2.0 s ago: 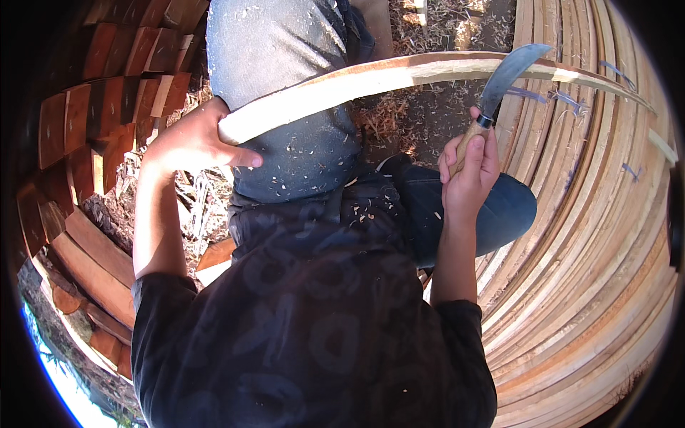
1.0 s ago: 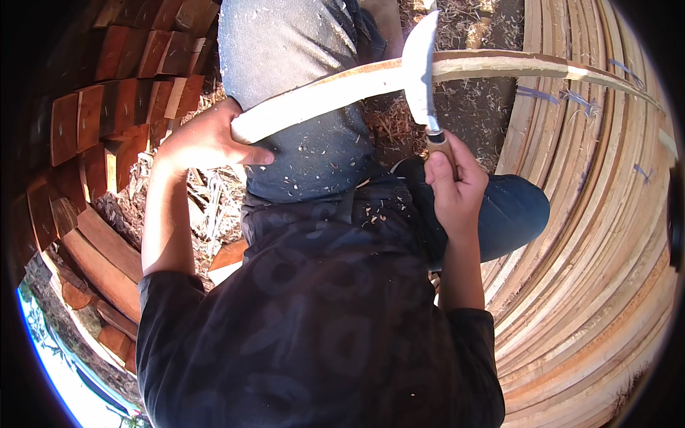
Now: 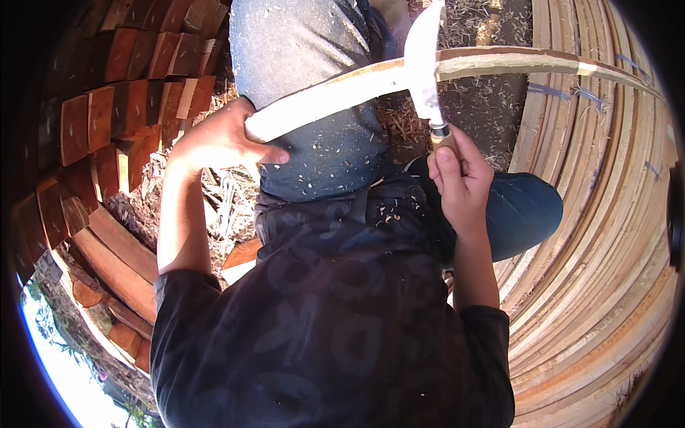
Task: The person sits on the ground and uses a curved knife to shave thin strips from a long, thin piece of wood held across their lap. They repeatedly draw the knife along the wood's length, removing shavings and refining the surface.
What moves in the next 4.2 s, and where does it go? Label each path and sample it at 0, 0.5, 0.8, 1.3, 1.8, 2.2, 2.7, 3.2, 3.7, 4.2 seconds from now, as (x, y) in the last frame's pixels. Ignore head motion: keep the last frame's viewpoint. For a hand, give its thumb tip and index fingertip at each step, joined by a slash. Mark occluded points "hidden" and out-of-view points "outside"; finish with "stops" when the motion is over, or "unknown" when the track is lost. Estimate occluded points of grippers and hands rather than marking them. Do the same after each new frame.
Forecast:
long thin wooden stick: (460, 62) (456, 63) (451, 63) (455, 60) (450, 63) (477, 60) (483, 94) (529, 16) outside outside
curved knife with wooden handle: (427, 96) (415, 100) (400, 100) (422, 97) (399, 103) (452, 105) (509, 119) (545, 69) (561, 103) (565, 113)
left hand: (278, 160)/(268, 118) (283, 161)/(266, 137) (277, 158)/(267, 121) (278, 159)/(266, 119) (278, 161)/(269, 119) (289, 153)/(270, 138) (269, 210)/(258, 193) (330, 167)/(309, 166) (261, 133)/(254, 139) (269, 111)/(255, 114)
right hand: (439, 149)/(433, 125) (426, 152)/(422, 129) (421, 152)/(401, 139) (430, 153)/(425, 130) (412, 161)/(413, 138) (449, 156)/(454, 136) (491, 140)/(506, 137) (518, 81)/(521, 91) (562, 122)/(556, 119) (554, 136)/(555, 138)

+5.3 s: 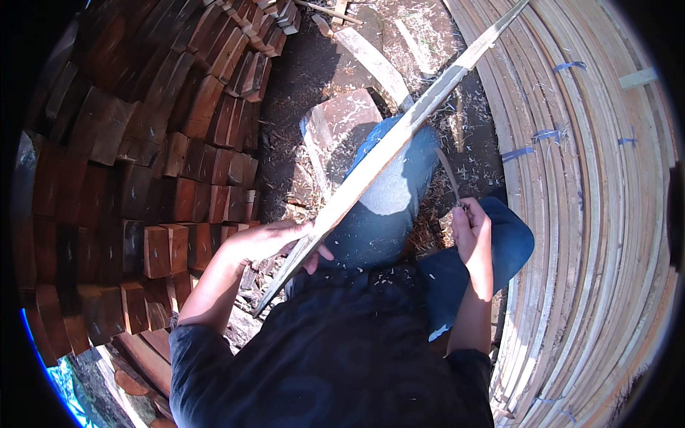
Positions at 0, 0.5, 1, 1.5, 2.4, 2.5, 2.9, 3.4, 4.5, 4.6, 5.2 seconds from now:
long thin wooden stick: (412, 120) (414, 144) (418, 165) (422, 161) (418, 172) (417, 173) (414, 178) (412, 177) (421, 151) (422, 152) (423, 159)
curved knife with wooden handle: (452, 180) (465, 205) (464, 221) (422, 219) (430, 215) (411, 217) (402, 225) (514, 189) (417, 186) (424, 179) (414, 207)
left hand: (311, 222)/(328, 257) (355, 244)/(359, 249) (370, 248)/(364, 244) (387, 248)/(390, 232) (374, 257)/(381, 226) (373, 257)/(380, 229) (373, 255)/(379, 236) (368, 256)/(376, 231) (359, 258)/(365, 231) stops
right hand: (453, 209)/(452, 210) (467, 231)/(461, 240) (461, 246)/(458, 251) (431, 245)/(445, 249) (442, 236)/(461, 251) (420, 241)/(447, 257) (412, 238)/(446, 251) (504, 205)/(505, 231) (431, 202)/(461, 221) (434, 200)/(464, 219) (428, 224)/(458, 241)

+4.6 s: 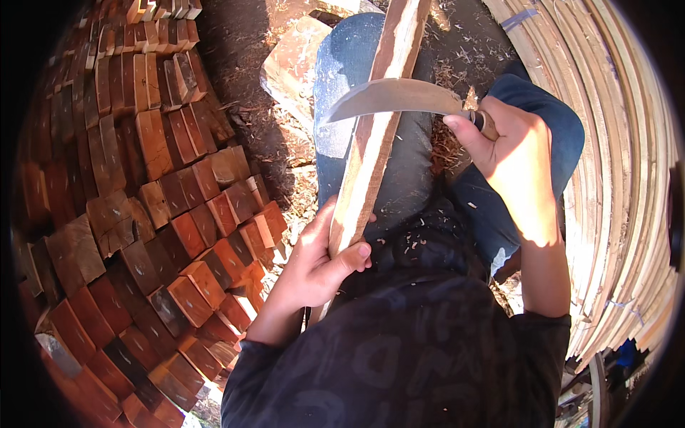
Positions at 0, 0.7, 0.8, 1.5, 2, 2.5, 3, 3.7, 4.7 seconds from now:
long thin wooden stick: (396, 59) (403, 69) (406, 68) (409, 65) (406, 57) (410, 59) (416, 71) (421, 54) (420, 92)
curved knife with wooden handle: (417, 97) (419, 143) (430, 135) (410, 157) (413, 121) (475, 41) (532, 33) (433, 141) (431, 141)
left hand: (368, 245)/(365, 200) (373, 241)/(360, 206) (373, 241)/(360, 206) (375, 240)/(362, 207) (368, 241)/(358, 209) (365, 243)/(365, 201) (353, 285)/(341, 259) (375, 224)/(376, 229) (374, 252)/(368, 262)
right hand: (444, 124)/(497, 138) (447, 163)/(498, 174) (452, 152)/(502, 161) (433, 171)/(484, 171) (443, 139)/(487, 154) (493, 72)/(527, 100) (548, 55)/(561, 92) (445, 165)/(459, 171) (444, 167)/(477, 171)

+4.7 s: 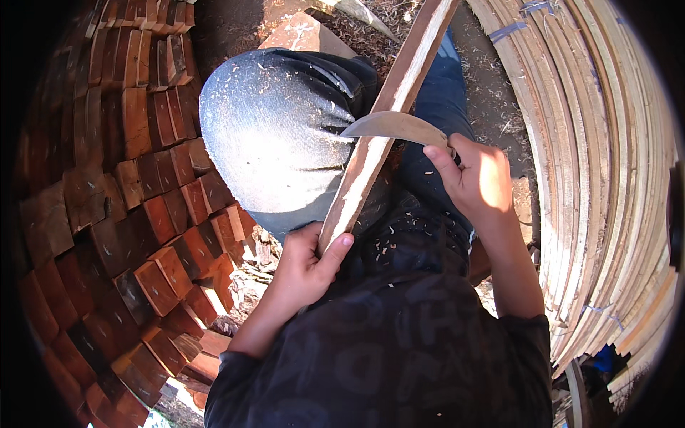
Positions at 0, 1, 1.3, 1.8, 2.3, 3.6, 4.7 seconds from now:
long thin wooden stick: (405, 80) (406, 72) (395, 81) (402, 65) (404, 72) (408, 76) (401, 71)
curved knife with wooden handle: (412, 128) (417, 106) (437, 66) (479, 25) (441, 92) (432, 101) (417, 100)
left hand: (350, 236)/(342, 249) (352, 221)/(343, 233) (349, 210)/(344, 224) (349, 212)/(345, 217) (351, 215)/(344, 214) (364, 201)/(350, 195) (362, 200)/(345, 195)
right hand: (424, 153)/(457, 160) (427, 122)/(464, 132) (446, 80)/(477, 91) (487, 50)/(508, 78) (447, 114)/(449, 143) (441, 112)/(477, 117) (426, 120)/(461, 131)

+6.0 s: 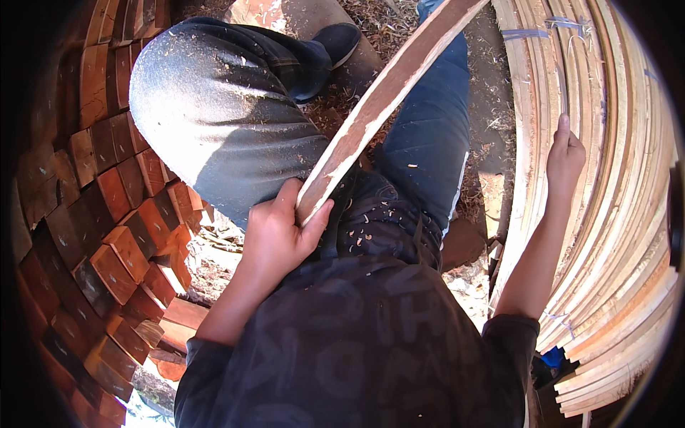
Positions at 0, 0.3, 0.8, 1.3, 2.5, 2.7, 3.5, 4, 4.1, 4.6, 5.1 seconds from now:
long thin wooden stick: (412, 61) (394, 61) (410, 52) (392, 42) (394, 36) (401, 44) (414, 58) (408, 57) (412, 52) (399, 66) (403, 95)
curved knife with wooden handle: (563, 91) (440, 54) (585, 87) (444, 16) (486, 122) (472, 77) (518, 108) (480, 29) (482, 23) (497, 99) (465, 121)
left hand: (323, 204)/(305, 194) (323, 202)/(303, 192) (316, 207)/(295, 200) (315, 202)/(297, 192) (292, 234)/(285, 248) (300, 233)/(290, 250) (303, 238)/(291, 254) (307, 229)/(297, 248) (313, 226)/(299, 247) (307, 231)/(295, 251) (312, 260)/(306, 254)
right hand: (562, 114)/(553, 147) (452, 78)/(481, 106) (585, 101)/(573, 128) (463, 50)/(486, 83) (489, 143)/(481, 167) (480, 104)/(486, 125) (518, 128)/(512, 155) (483, 52)/(508, 72) (486, 46)/(509, 67) (493, 123)/(489, 150) (463, 144)/(464, 157)

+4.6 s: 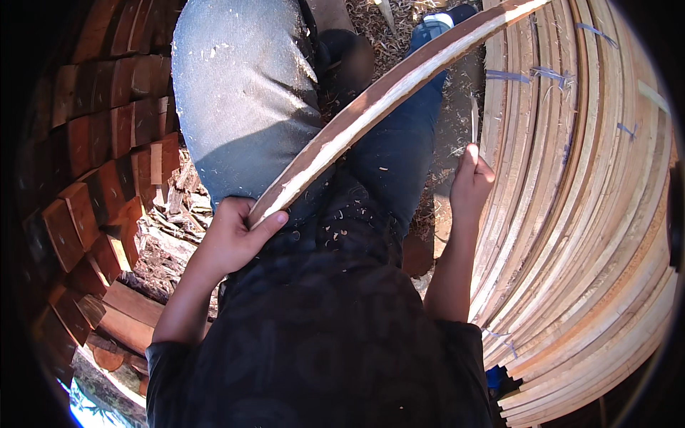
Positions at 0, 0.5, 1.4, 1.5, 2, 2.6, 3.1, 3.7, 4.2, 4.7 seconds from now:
long thin wooden stick: (405, 79) (413, 102) (400, 99) (394, 102) (381, 100) (389, 95) (389, 95) (394, 98) (393, 94) (376, 94)
curved knife with wooden handle: (474, 126) (443, 140) (565, 166) (556, 173) (418, 97) (435, 111) (422, 120) (503, 102) (444, 81) (473, 157)
left hand: (283, 214)/(265, 235) (295, 241)/(284, 236) (268, 250)/(262, 241) (274, 242)/(269, 232) (285, 223)/(283, 210) (287, 219)/(286, 210) (291, 220)/(288, 205) (291, 219)/(285, 205) (290, 219)/(290, 202) (282, 228)/(275, 220)
right hand: (467, 146)/(458, 169) (438, 159)/(435, 172) (562, 182)/(541, 206) (545, 186)/(527, 212) (423, 123)/(443, 150) (432, 136)/(432, 158) (422, 144)/(436, 163) (494, 121)/(484, 145) (451, 103)/(466, 126) (469, 173)/(457, 194)

